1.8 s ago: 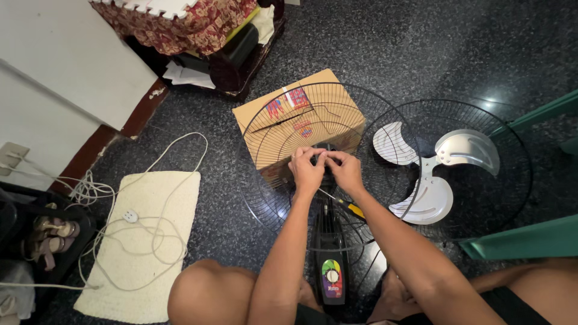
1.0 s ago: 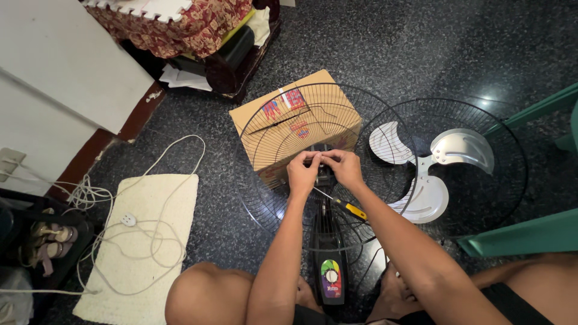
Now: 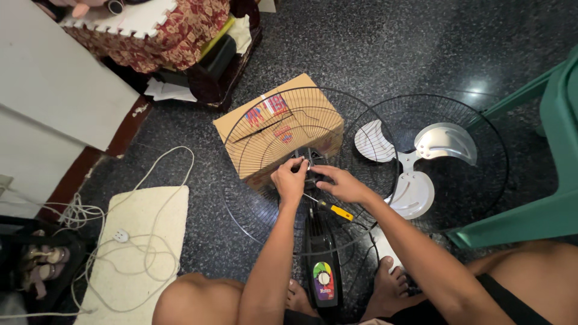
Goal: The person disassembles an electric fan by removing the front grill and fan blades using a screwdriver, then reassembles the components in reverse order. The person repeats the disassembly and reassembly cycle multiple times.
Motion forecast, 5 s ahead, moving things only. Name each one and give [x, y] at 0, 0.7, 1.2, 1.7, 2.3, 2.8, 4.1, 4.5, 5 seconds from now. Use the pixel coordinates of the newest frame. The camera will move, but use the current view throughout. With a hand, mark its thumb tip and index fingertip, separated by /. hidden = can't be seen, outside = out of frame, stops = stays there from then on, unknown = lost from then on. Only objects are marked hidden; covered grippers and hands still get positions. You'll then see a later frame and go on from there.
silver three-blade fan propeller: [407, 159] [407, 159] [407, 159] [400, 158] [420, 146] [471, 69] [285, 150] [300, 154] [303, 151]
left hand: [306, 161]/[301, 158] [305, 161]/[301, 159] [305, 161]/[300, 159] [322, 156]/[306, 141] [447, 188]/[450, 179] [426, 135]/[419, 124] [275, 154]/[278, 154] [293, 152]/[299, 152] [297, 152]/[299, 157]
right hand: [317, 186]/[311, 167] [305, 159]/[306, 153] [304, 159]/[306, 154] [426, 150]/[428, 147] [429, 178]/[433, 171] [500, 147]/[506, 141] [308, 166]/[305, 157] [307, 161]/[307, 157] [311, 160]/[309, 156]

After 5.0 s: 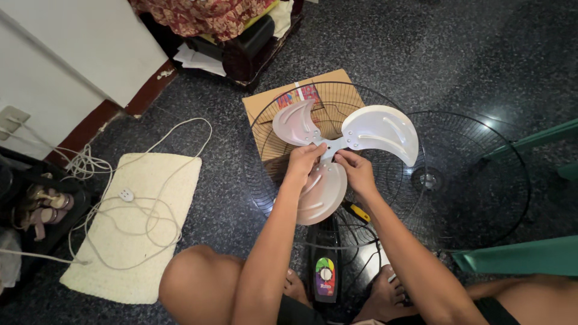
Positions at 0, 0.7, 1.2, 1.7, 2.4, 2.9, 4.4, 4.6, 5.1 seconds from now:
yellow-handled screwdriver: [350, 207] [350, 207] [350, 207] [350, 207] [350, 207] [350, 207] [350, 204] [350, 200] [364, 183]
right hand: [337, 157]/[335, 153] [332, 159]/[333, 158] [334, 161]/[333, 159] [335, 161]/[332, 159] [336, 161]/[331, 159] [335, 161]/[331, 160] [347, 210]/[348, 192] [350, 208]/[348, 193] [372, 198]/[371, 181]

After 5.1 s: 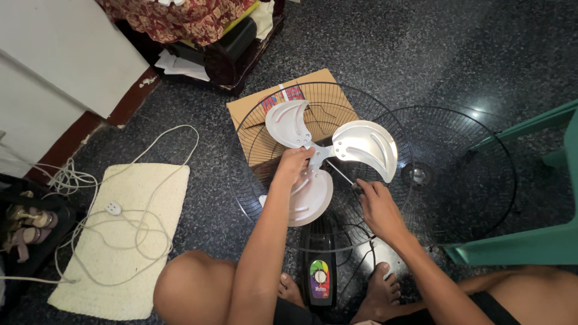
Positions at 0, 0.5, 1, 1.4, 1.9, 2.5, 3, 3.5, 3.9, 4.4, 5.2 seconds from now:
right hand: [361, 197]/[360, 180] [359, 196]/[357, 180] [359, 195]/[357, 179] [364, 188]/[357, 181] [359, 195]/[360, 177] [364, 184]/[357, 179] [359, 192]/[357, 178] [360, 182]/[358, 184] stops

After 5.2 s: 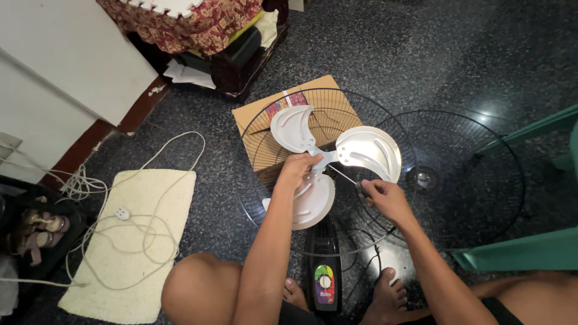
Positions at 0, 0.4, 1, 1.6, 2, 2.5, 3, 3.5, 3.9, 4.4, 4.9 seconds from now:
yellow-handled screwdriver: [357, 184] [359, 184] [365, 183] [356, 185] [357, 184] [359, 182] [360, 184] [350, 205] [354, 213] stops
left hand: [320, 157]/[316, 161] [318, 157]/[317, 158] [317, 156]/[316, 158] [317, 155]/[316, 158] [318, 155]/[316, 158] [318, 156]/[315, 157] [317, 154]/[316, 158] [313, 151]/[315, 155] [315, 151]/[310, 150] [329, 159]/[329, 156] [314, 162]/[309, 159]
right hand: [363, 184]/[362, 192] [362, 189]/[365, 186] [360, 190]/[362, 181] [357, 189]/[361, 180] [360, 184]/[362, 184] [356, 188]/[364, 179] [358, 185]/[362, 182] [344, 206]/[346, 196] [358, 188]/[357, 179] [357, 185]/[355, 179] [351, 185]/[350, 179]

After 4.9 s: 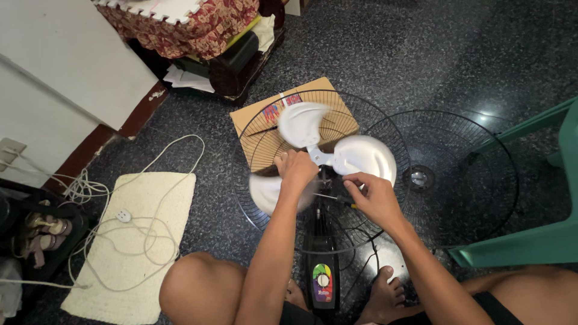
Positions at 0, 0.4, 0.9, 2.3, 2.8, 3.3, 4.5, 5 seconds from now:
black wire front grill with round badge: [424, 178] [424, 178] [424, 178] [424, 178] [424, 178] [424, 178] [439, 184] [443, 157]
left hand: [312, 162]/[307, 159] [318, 165]/[329, 159] [306, 164]/[304, 162] [310, 159]/[304, 161] [316, 158]/[312, 149] [322, 162]/[312, 150] [463, 196]/[458, 179] [485, 213]/[475, 184]
right hand: [347, 184]/[347, 178] [349, 184]/[348, 178] [351, 185]/[349, 180] [354, 188]/[353, 183] [354, 189]/[353, 184] [353, 192]/[356, 181] [422, 229]/[433, 229] [421, 202]/[441, 202]

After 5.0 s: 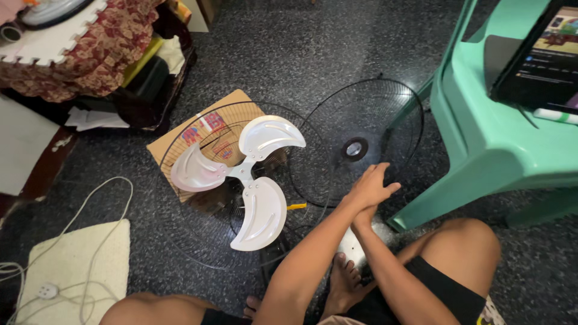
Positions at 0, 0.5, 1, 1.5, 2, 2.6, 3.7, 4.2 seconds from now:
black wire front grill with round badge: [359, 144] [350, 129] [319, 130] [277, 152] [250, 142] [243, 163] [234, 174] [236, 176]
left hand: [397, 186]/[385, 162] [389, 148]/[387, 130] [267, 123]/[273, 100] [187, 186]/[202, 172] [131, 186]/[155, 178] [134, 198]/[158, 206] [160, 203]/[159, 230] [163, 202]/[166, 230]
right hand: [353, 189]/[369, 184] [349, 184]/[372, 167] [381, 166]/[387, 163] [376, 150]/[372, 171] [357, 101]/[355, 119] [314, 90]/[317, 108] [275, 116]/[288, 108] [277, 116]/[291, 108]

